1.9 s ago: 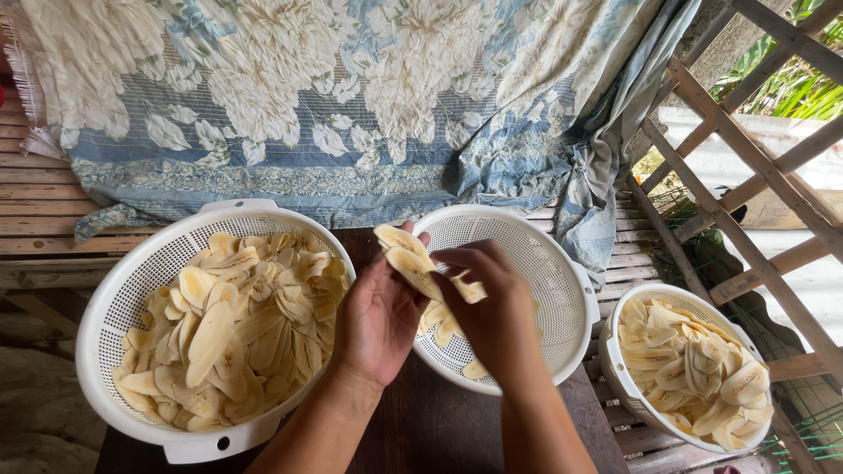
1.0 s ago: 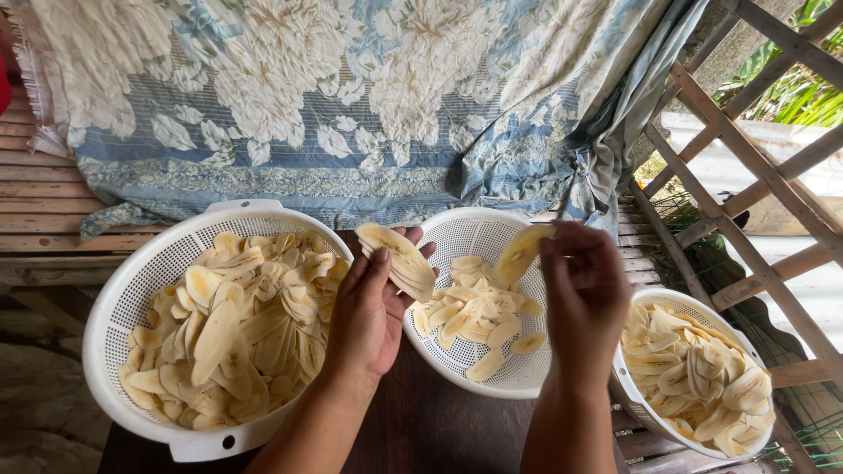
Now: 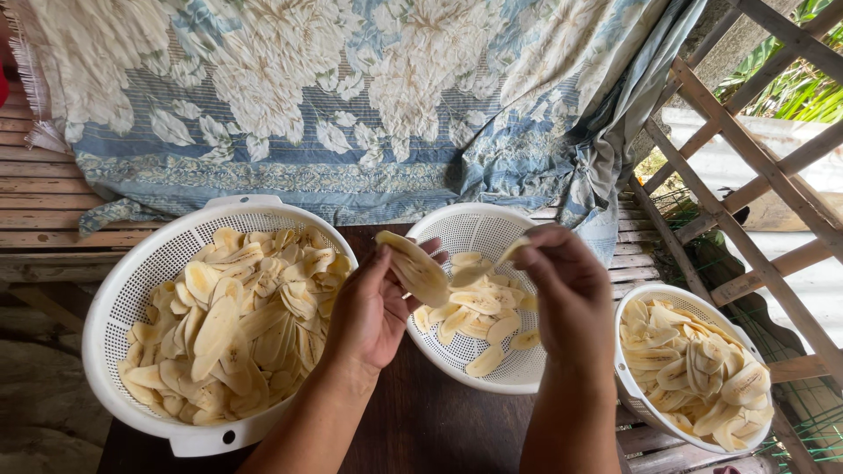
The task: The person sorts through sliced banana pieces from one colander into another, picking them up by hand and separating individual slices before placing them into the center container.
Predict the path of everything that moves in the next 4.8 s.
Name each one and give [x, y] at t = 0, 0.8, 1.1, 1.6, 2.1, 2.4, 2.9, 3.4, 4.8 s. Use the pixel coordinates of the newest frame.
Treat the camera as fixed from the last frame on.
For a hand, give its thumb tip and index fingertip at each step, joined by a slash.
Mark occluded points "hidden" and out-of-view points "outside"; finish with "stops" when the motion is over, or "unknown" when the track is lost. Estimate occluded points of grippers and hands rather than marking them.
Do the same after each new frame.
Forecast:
stack of banana slices: [415, 269] [427, 281] [391, 260] [455, 294] hidden hidden hidden hidden hidden
small stack of banana slices: hidden hidden hidden hidden hidden [326, 261] [441, 224] [451, 243] [442, 255]
left hand: [383, 248]/[413, 244] [405, 260]/[428, 261] [363, 247]/[383, 233] [448, 291]/[448, 279] [284, 305]/[314, 292] [328, 272]/[329, 265] [432, 235]/[443, 205] [449, 269]/[454, 235] [443, 266]/[447, 259]
right hand: [527, 256]/[525, 247] [481, 267]/[473, 246] [543, 250]/[535, 234] [470, 289]/[461, 264] [547, 245]/[547, 221] [530, 249]/[527, 226] [476, 256]/[471, 220] [455, 263]/[456, 235] [508, 250]/[507, 234]

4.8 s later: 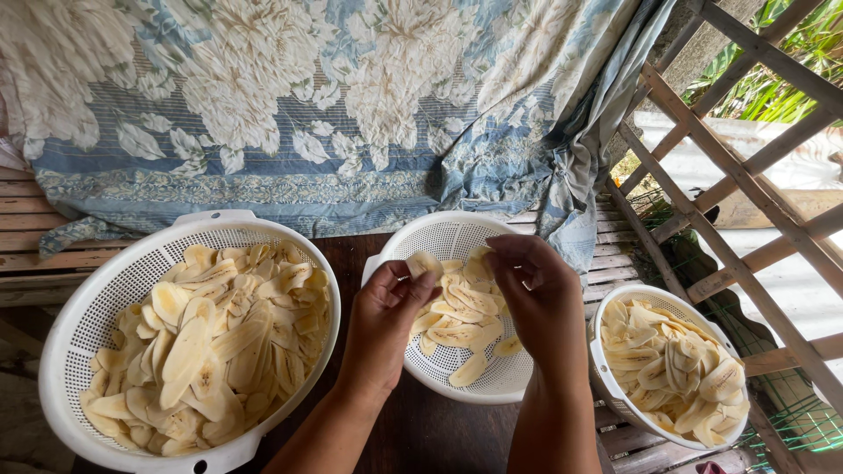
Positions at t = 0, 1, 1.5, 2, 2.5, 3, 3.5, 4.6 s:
small stack of banana slices: [424, 267] [409, 271] [432, 285] [455, 274] [416, 256] [430, 278] [424, 263] hidden
left hand: [426, 278]/[430, 270] [439, 287]/[426, 263] [455, 303]/[447, 284] [445, 290]/[456, 292] [423, 278]/[418, 264] [419, 283]/[417, 266] [401, 271]/[401, 254] [369, 280]/[375, 258]
right hand: [491, 259]/[490, 244] [519, 246]/[514, 234] [450, 285]/[442, 267] [491, 262]/[492, 247] [479, 275]/[472, 247] [450, 290]/[447, 278] [514, 248]/[510, 239] [483, 269]/[474, 250]

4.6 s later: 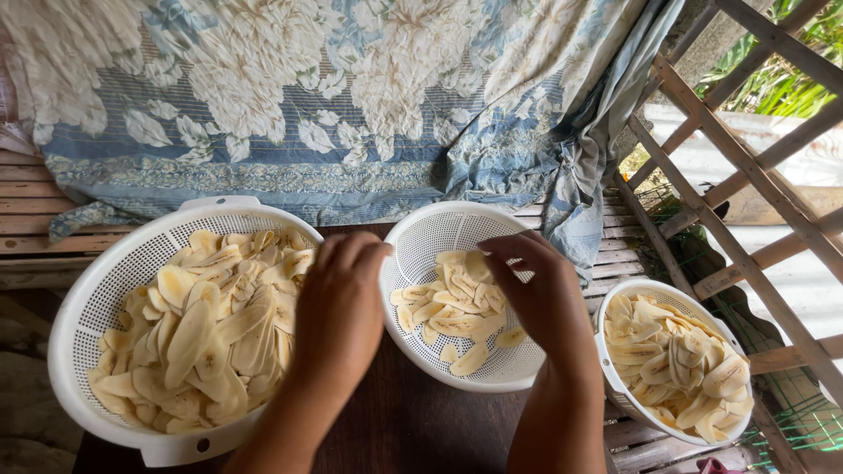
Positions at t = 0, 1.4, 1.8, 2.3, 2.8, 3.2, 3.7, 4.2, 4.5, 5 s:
bunch of long banana slices: [190, 340] [212, 317] [337, 246] [370, 237] [319, 229] [422, 254] [406, 269] [380, 265] [394, 260] [386, 256]
left hand: [374, 268]/[381, 246] [219, 328]/[203, 307] [325, 222]/[325, 218] [347, 187]/[354, 178] [289, 219]/[293, 203] [407, 258]/[403, 239] [402, 264]/[398, 243] [374, 259]/[368, 244] [412, 273]/[385, 238] [399, 272]/[368, 234]
right hand: [489, 259]/[480, 241] [505, 249]/[499, 227] [423, 283]/[417, 250] [412, 309]/[396, 244] [472, 266]/[469, 222] [460, 274]/[457, 223] [438, 297]/[425, 250] [467, 276]/[459, 235] [444, 279]/[436, 243] [483, 253]/[481, 245]

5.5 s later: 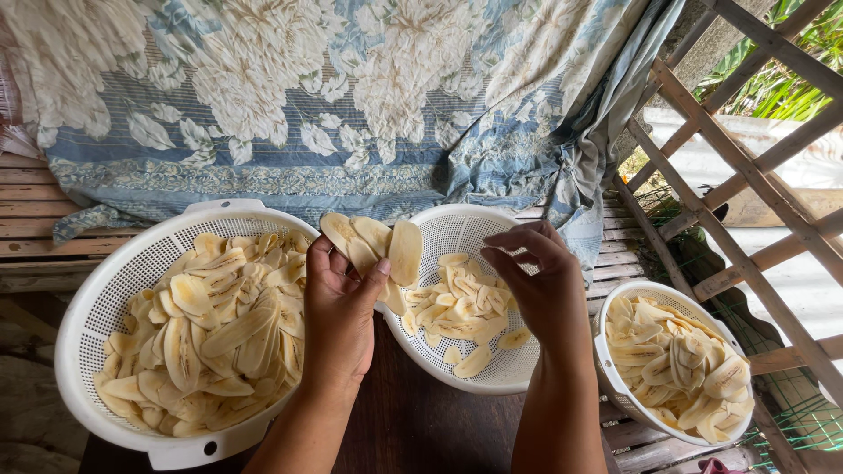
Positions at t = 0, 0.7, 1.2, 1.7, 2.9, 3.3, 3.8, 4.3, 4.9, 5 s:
bunch of long banana slices: [374, 252] [388, 265] [411, 281] [391, 269] [425, 282] [433, 290] [441, 303] [465, 293] [468, 276] [472, 272]
left hand: [383, 263]/[352, 229] [390, 265]/[376, 235] [415, 280]/[419, 262] [372, 280]/[375, 227] [424, 307]/[406, 231] [429, 305]/[427, 244] [441, 316]/[443, 273] [450, 326]/[450, 268] [449, 313]/[451, 277] [452, 315]/[454, 282]
right hand: [488, 252]/[489, 239] [514, 234]/[506, 221] [450, 266]/[442, 243] [518, 255]/[511, 234] [491, 241]/[485, 223] [454, 257]/[454, 224] [464, 257]/[458, 232] [501, 240]/[497, 220] [514, 237]/[514, 218] [521, 236]/[519, 216]

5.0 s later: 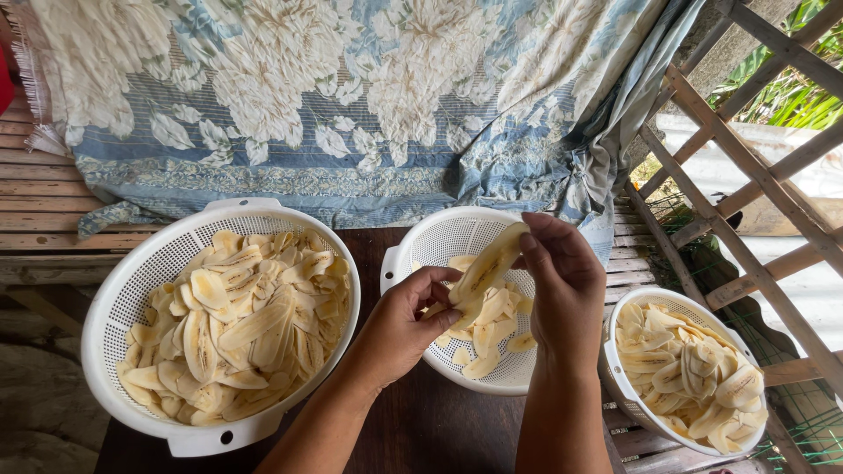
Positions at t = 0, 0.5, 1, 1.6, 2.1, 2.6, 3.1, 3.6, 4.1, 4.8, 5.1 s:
bunch of long banana slices: [482, 274] [511, 252] [482, 268] [451, 280] [430, 276] [443, 278] [433, 302] [425, 311] [427, 310] [397, 272] [357, 302]
left hand: [462, 316]/[464, 283] [435, 280]/[439, 266] [450, 298]/[454, 288] [430, 294]/[441, 289] [432, 287]/[434, 287] [416, 290]/[427, 283] [425, 317]/[427, 313] [429, 323]/[427, 319] [428, 317]/[427, 313] [410, 282]/[417, 262] [309, 243]/[350, 225]
right hand: [530, 238]/[529, 219] [547, 239]/[549, 220] [527, 243]/[529, 222] [498, 250]/[503, 217] [455, 291]/[445, 268] [520, 255]/[515, 235] [511, 251]/[505, 231] [486, 277]/[475, 253] [453, 289]/[432, 277] [457, 302]/[444, 280] [511, 272]/[505, 260]

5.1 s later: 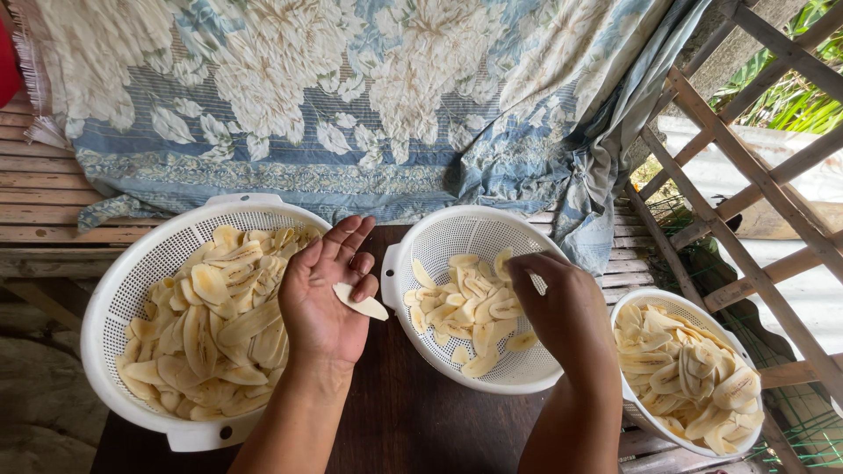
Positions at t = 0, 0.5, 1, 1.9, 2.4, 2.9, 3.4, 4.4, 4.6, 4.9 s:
bunch of long banana slices: [361, 302] [377, 310] [414, 280] hidden hidden hidden hidden hidden hidden hidden
thin stack of banana slices: hidden hidden hidden [233, 255] [435, 292] [445, 287] [444, 296] [422, 257] [422, 256] [420, 265]
left hand: [315, 241]/[355, 225] [320, 254]/[361, 241] [323, 241]/[332, 211] [229, 247]/[235, 244] [433, 292]/[443, 277] [431, 284]/[447, 277] [431, 282]/[452, 269] [409, 269]/[411, 246] [415, 271]/[413, 247] [420, 273]/[416, 250]
right hand: [514, 274]/[508, 263] [439, 325]/[435, 300] [440, 296]/[427, 275] [472, 280]/[463, 258] [469, 267]/[468, 226] [483, 262]/[476, 242] [444, 283]/[445, 255] [477, 270]/[469, 245] [433, 303]/[424, 266] [441, 279]/[432, 257]

